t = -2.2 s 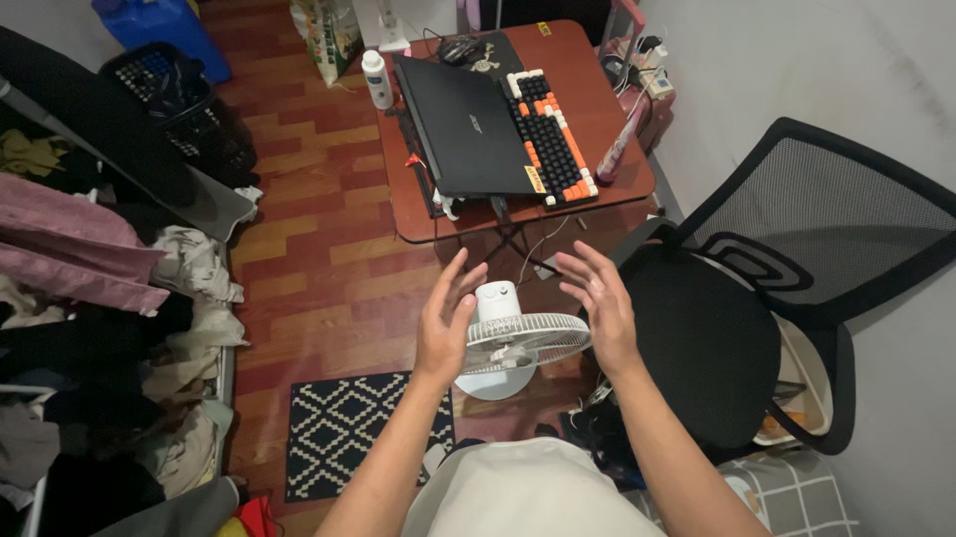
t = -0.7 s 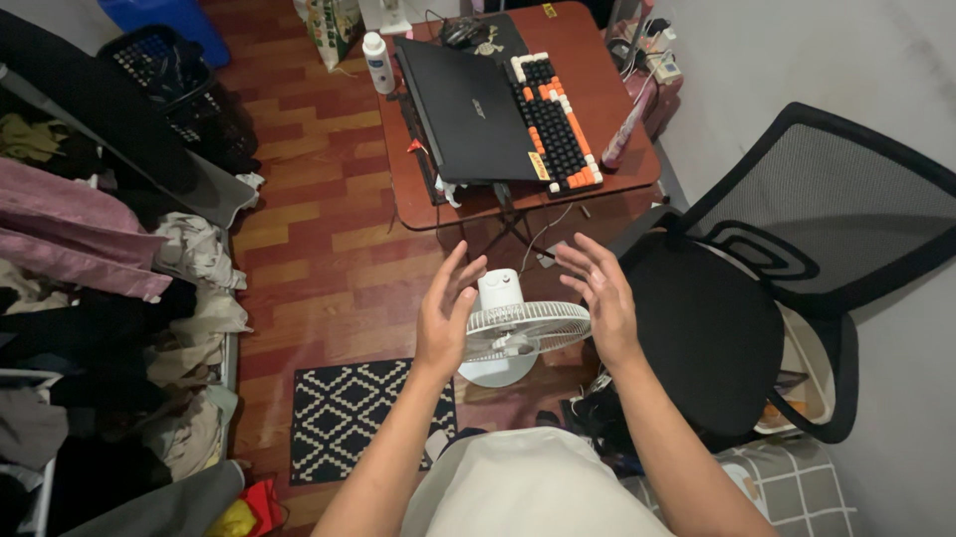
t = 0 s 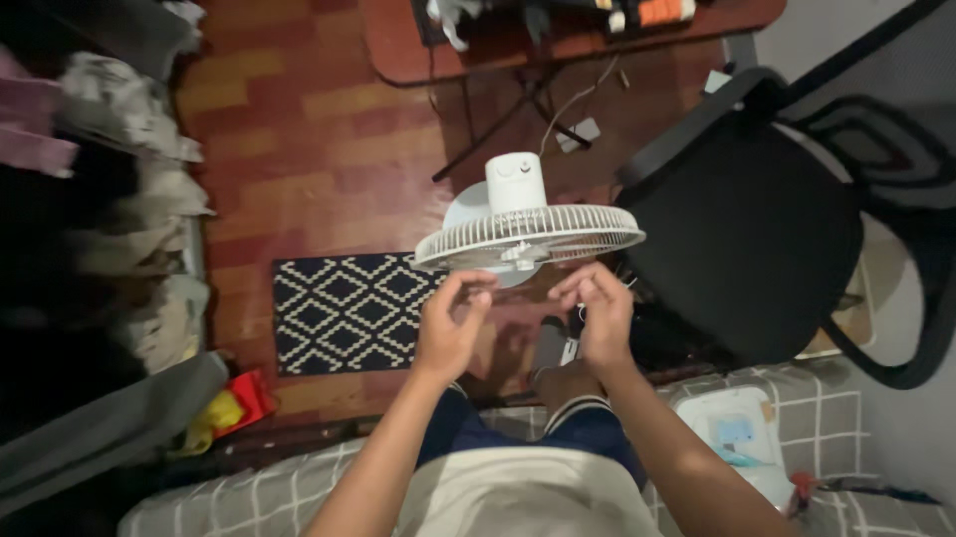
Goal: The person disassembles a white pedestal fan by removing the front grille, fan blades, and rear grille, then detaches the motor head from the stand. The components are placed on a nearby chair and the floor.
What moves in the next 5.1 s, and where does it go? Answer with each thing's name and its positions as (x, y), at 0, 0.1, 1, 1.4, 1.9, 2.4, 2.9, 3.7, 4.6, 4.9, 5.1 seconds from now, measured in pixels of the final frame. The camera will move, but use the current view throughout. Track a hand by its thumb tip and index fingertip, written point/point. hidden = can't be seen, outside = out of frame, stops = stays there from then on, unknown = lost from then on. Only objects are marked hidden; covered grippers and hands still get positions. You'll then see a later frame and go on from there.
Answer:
small white round blade cap: (524, 264) (524, 264) (524, 264) (522, 306) (521, 306) (519, 310) (516, 315) (516, 321) (517, 316) stops
white five-blade fan propeller: (523, 254) (523, 254) (523, 254) (523, 254) (521, 288) (517, 294) stops
left hand: (485, 295)/(490, 281) (486, 307)/(492, 297) (478, 342)/(478, 330) (483, 358)/(482, 343) (498, 331)/(490, 309) (499, 338)/(488, 323) (494, 330)/(489, 322) stops
right hand: (586, 283)/(567, 292) (573, 293)/(558, 305) (519, 345)/(521, 334) (521, 314)/(525, 324) (516, 313)/(514, 325) (512, 317)/(515, 329) (511, 323)/(517, 334) (504, 332)/(525, 331) (505, 329)/(528, 325) (518, 317)/(525, 325) (515, 326)/(531, 327)

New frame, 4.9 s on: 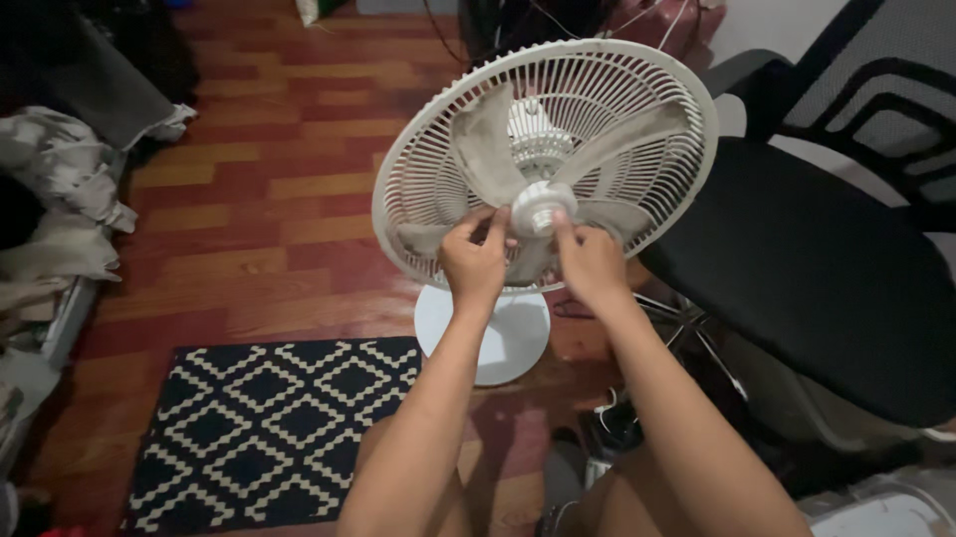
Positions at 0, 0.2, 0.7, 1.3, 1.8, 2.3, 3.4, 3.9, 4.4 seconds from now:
small white round blade cap: (545, 219) (549, 219) (546, 221) (552, 217) (550, 222) (547, 221) (544, 222) (537, 226) (590, 252)
left hand: (505, 210)/(507, 215) (507, 216)/(509, 217) (506, 219)/(508, 217) (520, 236)/(508, 213) (520, 237)/(508, 209) (512, 233)/(504, 203) (517, 241)/(512, 221) (518, 243)/(517, 222) (557, 259)/(562, 228)
right hand: (549, 211)/(555, 241) (545, 228)/(568, 236) (554, 222)/(568, 225) (542, 234)/(568, 216) (541, 223)/(565, 221) (546, 213)/(553, 228) (536, 225)/(556, 233) (541, 226)/(538, 237) (576, 271)/(593, 236)

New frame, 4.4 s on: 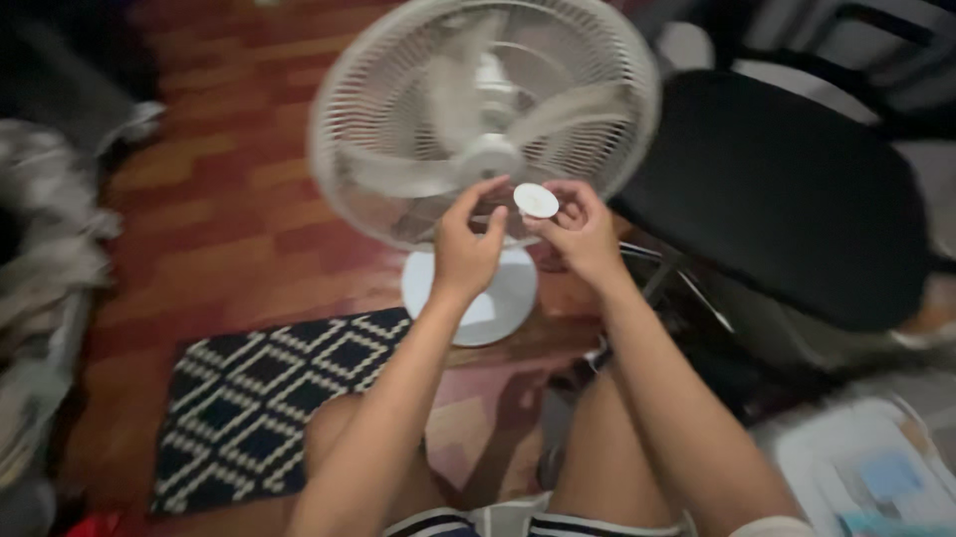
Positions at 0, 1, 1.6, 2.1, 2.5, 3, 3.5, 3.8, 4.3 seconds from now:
small white round blade cap: (535, 200) (781, 220) stops
left hand: (503, 211)/(506, 177) (679, 249)/(691, 213) (469, 234)/(465, 201) (415, 234)/(409, 203) (323, 196)/(291, 166) (344, 208)/(311, 188) (349, 121)/(301, 50) (363, 104)/(342, 73) (352, 96)/(353, 63)
right hand: (530, 222)/(545, 185) (763, 243)/(815, 211) (525, 215)/(535, 186) (495, 217)/(507, 194) (502, 228)/(509, 192) (465, 201)/(521, 146) (462, 173)/(536, 143) (459, 162)/(540, 148) (463, 176)/(526, 134)

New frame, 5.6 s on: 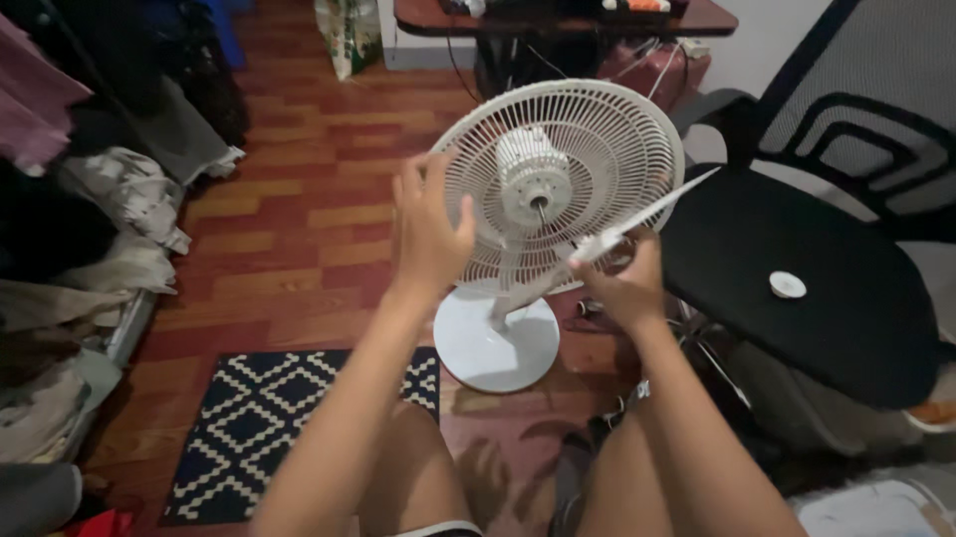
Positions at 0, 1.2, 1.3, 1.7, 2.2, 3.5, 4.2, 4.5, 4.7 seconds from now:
white five-blade fan propeller: (599, 248) (693, 292) (735, 296) (795, 288) (799, 258) (748, 274) (740, 266) stops
left hand: (464, 206)/(452, 159) (635, 324)/(635, 267) (645, 312)/(647, 269) (676, 320)/(681, 286) (664, 301)/(667, 270) (700, 321)/(706, 295) (664, 322)/(669, 292) (590, 296)/(587, 261) (517, 283)/(510, 247)
right hand: (572, 263)/(619, 230) (663, 322)/(692, 288) (711, 315)/(752, 279) (810, 284)/(827, 273) (827, 269)/(816, 251) (774, 321)/(757, 311) (782, 317)/(784, 304) (655, 277)/(657, 262) (571, 268)/(570, 257)

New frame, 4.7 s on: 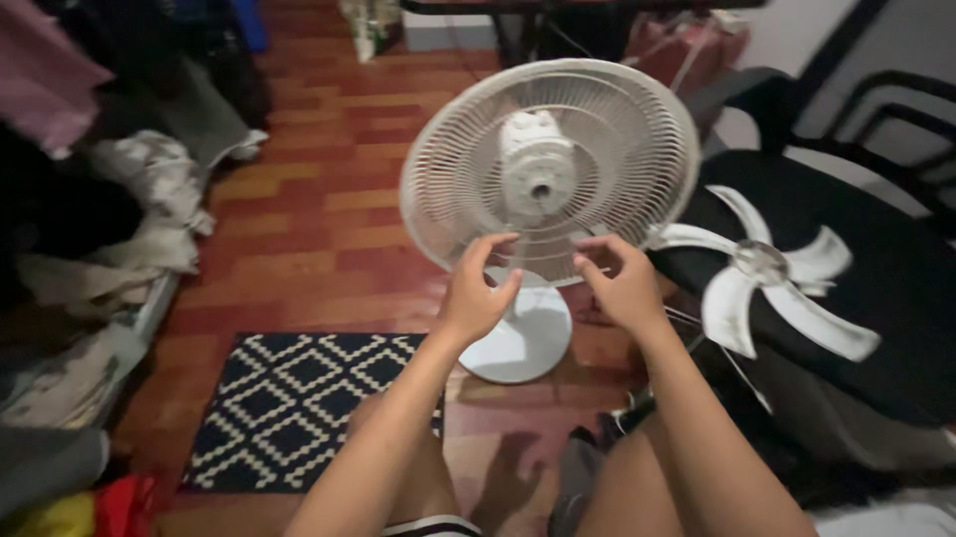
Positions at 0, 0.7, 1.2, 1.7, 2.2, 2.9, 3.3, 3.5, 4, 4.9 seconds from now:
white rear grille lock nut: (539, 189) (549, 190) (560, 183) (556, 185) (550, 187) (554, 187) (552, 190) (553, 189) stops
left hand: (520, 274)/(514, 236) (418, 202)/(406, 173) (429, 224)/(405, 199) (440, 235)/(419, 210) (442, 238)/(419, 206) (439, 238)/(421, 208) (441, 240)/(427, 208) stops
right hand: (579, 260)/(579, 249) (548, 188)/(561, 217) (534, 187)/(583, 188) (532, 191)/(583, 171) (531, 197)/(575, 187) (536, 197)/(565, 185) (534, 202)/(563, 184) (537, 204)/(562, 182) (540, 188)/(560, 206) (538, 198)/(587, 181)

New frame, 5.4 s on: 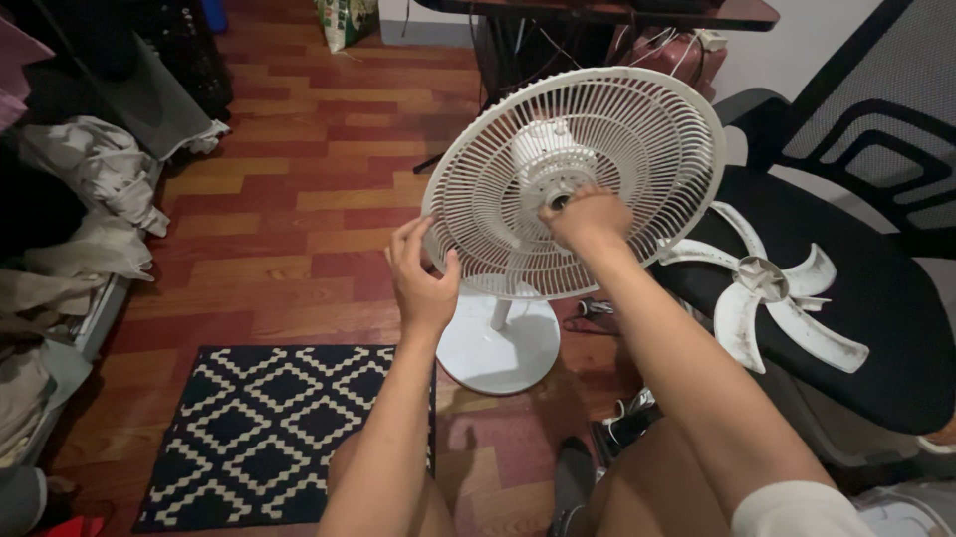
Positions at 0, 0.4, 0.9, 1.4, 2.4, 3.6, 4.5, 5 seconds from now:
right hand: (540, 208)/(584, 187) (550, 185)/(583, 208) (549, 191)/(553, 215) (570, 185)/(553, 214) (570, 183)/(559, 216) (563, 196)/(576, 206) (572, 187)/(553, 212) (578, 187)/(548, 215)

